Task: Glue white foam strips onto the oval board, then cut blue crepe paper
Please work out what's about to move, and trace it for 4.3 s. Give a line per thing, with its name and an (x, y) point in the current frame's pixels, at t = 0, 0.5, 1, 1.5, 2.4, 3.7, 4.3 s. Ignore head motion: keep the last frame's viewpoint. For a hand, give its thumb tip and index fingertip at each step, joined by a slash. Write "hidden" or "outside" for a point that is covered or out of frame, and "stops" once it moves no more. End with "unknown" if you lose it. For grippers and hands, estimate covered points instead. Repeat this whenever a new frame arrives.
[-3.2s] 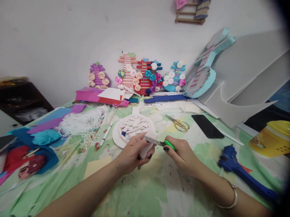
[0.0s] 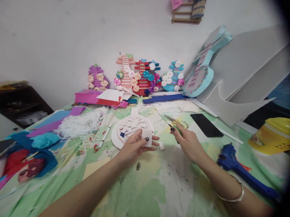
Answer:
green utility knife: (175, 129) (172, 132) (167, 133) (168, 140) (171, 151) stops
white rectangular foam piece: (147, 137) (148, 139) (149, 143) (151, 143) (151, 146) (150, 149) (149, 149)
left hand: (151, 138)/(153, 135) (152, 139)/(155, 137) (154, 142)/(151, 143) (154, 143)/(151, 146) (154, 149)/(156, 149) (154, 154)/(157, 154) (154, 155)/(154, 154)
right hand: (172, 128)/(175, 137) (169, 132)/(172, 141) (168, 133)/(167, 142) (162, 147)/(164, 147) (164, 158)/(174, 155) (162, 160)/(173, 157) (162, 157)/(173, 156)

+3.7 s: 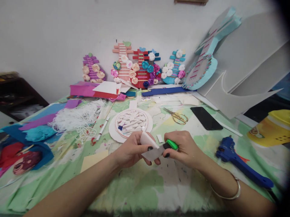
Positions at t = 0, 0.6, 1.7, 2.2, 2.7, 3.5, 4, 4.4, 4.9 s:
white rectangular foam piece: (149, 142) (147, 142) (149, 148) (150, 149) (151, 152) (154, 157) stops
left hand: (153, 147)/(156, 147) (152, 148)/(153, 147) (152, 154)/(151, 151) (154, 157)/(153, 153) (155, 162)/(153, 156) (159, 165)/(158, 161) (156, 168)/(154, 159) (159, 169)/(158, 161) (157, 168)/(160, 162)

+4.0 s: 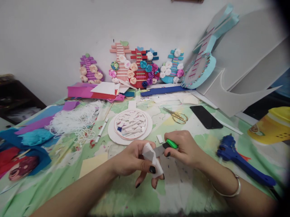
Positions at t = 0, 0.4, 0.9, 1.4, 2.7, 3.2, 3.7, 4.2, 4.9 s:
green utility knife: (169, 143) (168, 147) (168, 143) (167, 147) (173, 130) (172, 135) (170, 137) (170, 144) (170, 144)
white rectangular foam piece: (153, 160) (156, 162) (154, 161) (157, 165) (153, 135) (155, 139) (155, 146) (149, 136) (150, 136)
left hand: (157, 171)/(155, 161) (160, 171)/(158, 163) (158, 171)/(161, 164) (162, 174)/(162, 166) (152, 136)/(158, 133) (151, 134)/(160, 135) (158, 143)/(159, 146) (154, 138)/(154, 135) (155, 138)/(155, 139)
right hand: (162, 152)/(173, 149) (159, 154)/(171, 152) (161, 149)/(172, 148) (159, 154)/(170, 151) (165, 134)/(166, 136) (164, 138)/(165, 139) (162, 142)/(163, 139) (159, 150)/(172, 148) (159, 150)/(175, 147)

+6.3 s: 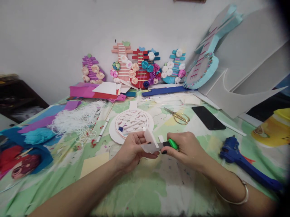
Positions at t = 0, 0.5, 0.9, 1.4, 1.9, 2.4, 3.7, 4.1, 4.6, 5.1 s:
green utility knife: (170, 143) (171, 144) (172, 141) (168, 144) (171, 141) (169, 143) (169, 145) (170, 143) (172, 134) (176, 128)
white rectangular foam piece: (151, 141) (152, 144) (152, 145) (154, 148) (154, 149) (157, 152) (158, 156) (157, 155) (153, 144) (149, 134)
left hand: (157, 149)/(156, 142) (158, 153)/(157, 146) (156, 151)/(156, 144) (158, 156)/(158, 148) (157, 154)/(160, 148) (159, 156)/(161, 150) (161, 162)/(161, 156) (160, 161)/(164, 155) (156, 147)/(156, 143) (152, 134)/(151, 132)
right hand: (160, 149)/(174, 148) (161, 148)/(174, 149) (162, 145)/(175, 146) (161, 147)/(172, 149) (162, 145)/(174, 147) (162, 144)/(173, 149) (166, 138)/(174, 149) (168, 136)/(176, 147) (168, 128)/(176, 140) (171, 131)/(176, 135)

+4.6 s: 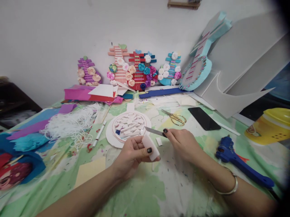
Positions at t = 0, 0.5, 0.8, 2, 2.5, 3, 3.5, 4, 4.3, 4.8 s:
green utility knife: (169, 136) (173, 129) (174, 129) (207, 171) (201, 197) (192, 196) (188, 194) (185, 194) (184, 190) (182, 190)
white rectangular foam piece: (150, 146) (147, 137) (147, 137) (158, 149) (169, 159) stops
left hand: (153, 149)/(154, 146) (149, 136)/(148, 134) (150, 137)/(149, 135) (159, 150)/(157, 153) (168, 158)/(163, 162) (168, 157)/(161, 162) (168, 158)/(163, 163) stops
right hand: (165, 130)/(173, 142) (168, 133)/(173, 137) (168, 133)/(171, 130) (198, 167)/(194, 163) outside/(198, 176) (193, 210)/(187, 172) (189, 207)/(184, 170) (187, 206)/(183, 170) (187, 201)/(182, 166) (185, 203)/(182, 169)

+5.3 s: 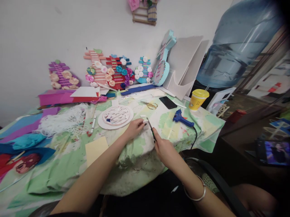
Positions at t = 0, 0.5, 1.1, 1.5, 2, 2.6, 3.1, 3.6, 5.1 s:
green utility knife: (155, 138) (157, 143) (159, 147) (159, 148) (159, 153) (159, 149) (159, 153) (160, 155) (173, 141)
white rectangular foam piece: (146, 125) (147, 130) (150, 135) (151, 135) (151, 135) (151, 135) (151, 135) (151, 135) (142, 127)
left hand: (145, 124)/(143, 127) (147, 128)/(145, 131) (150, 135)/(149, 138) (150, 135)/(148, 139) (150, 135)/(148, 138) (149, 135)/(147, 138) (150, 135)/(147, 139) (150, 135)/(147, 139) (144, 129)/(144, 128)
right hand: (156, 142)/(154, 129) (160, 151)/(156, 135) (161, 155)/(158, 138) (161, 155)/(158, 139) (162, 160)/(159, 143) (161, 157)/(158, 141) (162, 160)/(158, 144) (164, 163)/(159, 147) (174, 145)/(168, 134)

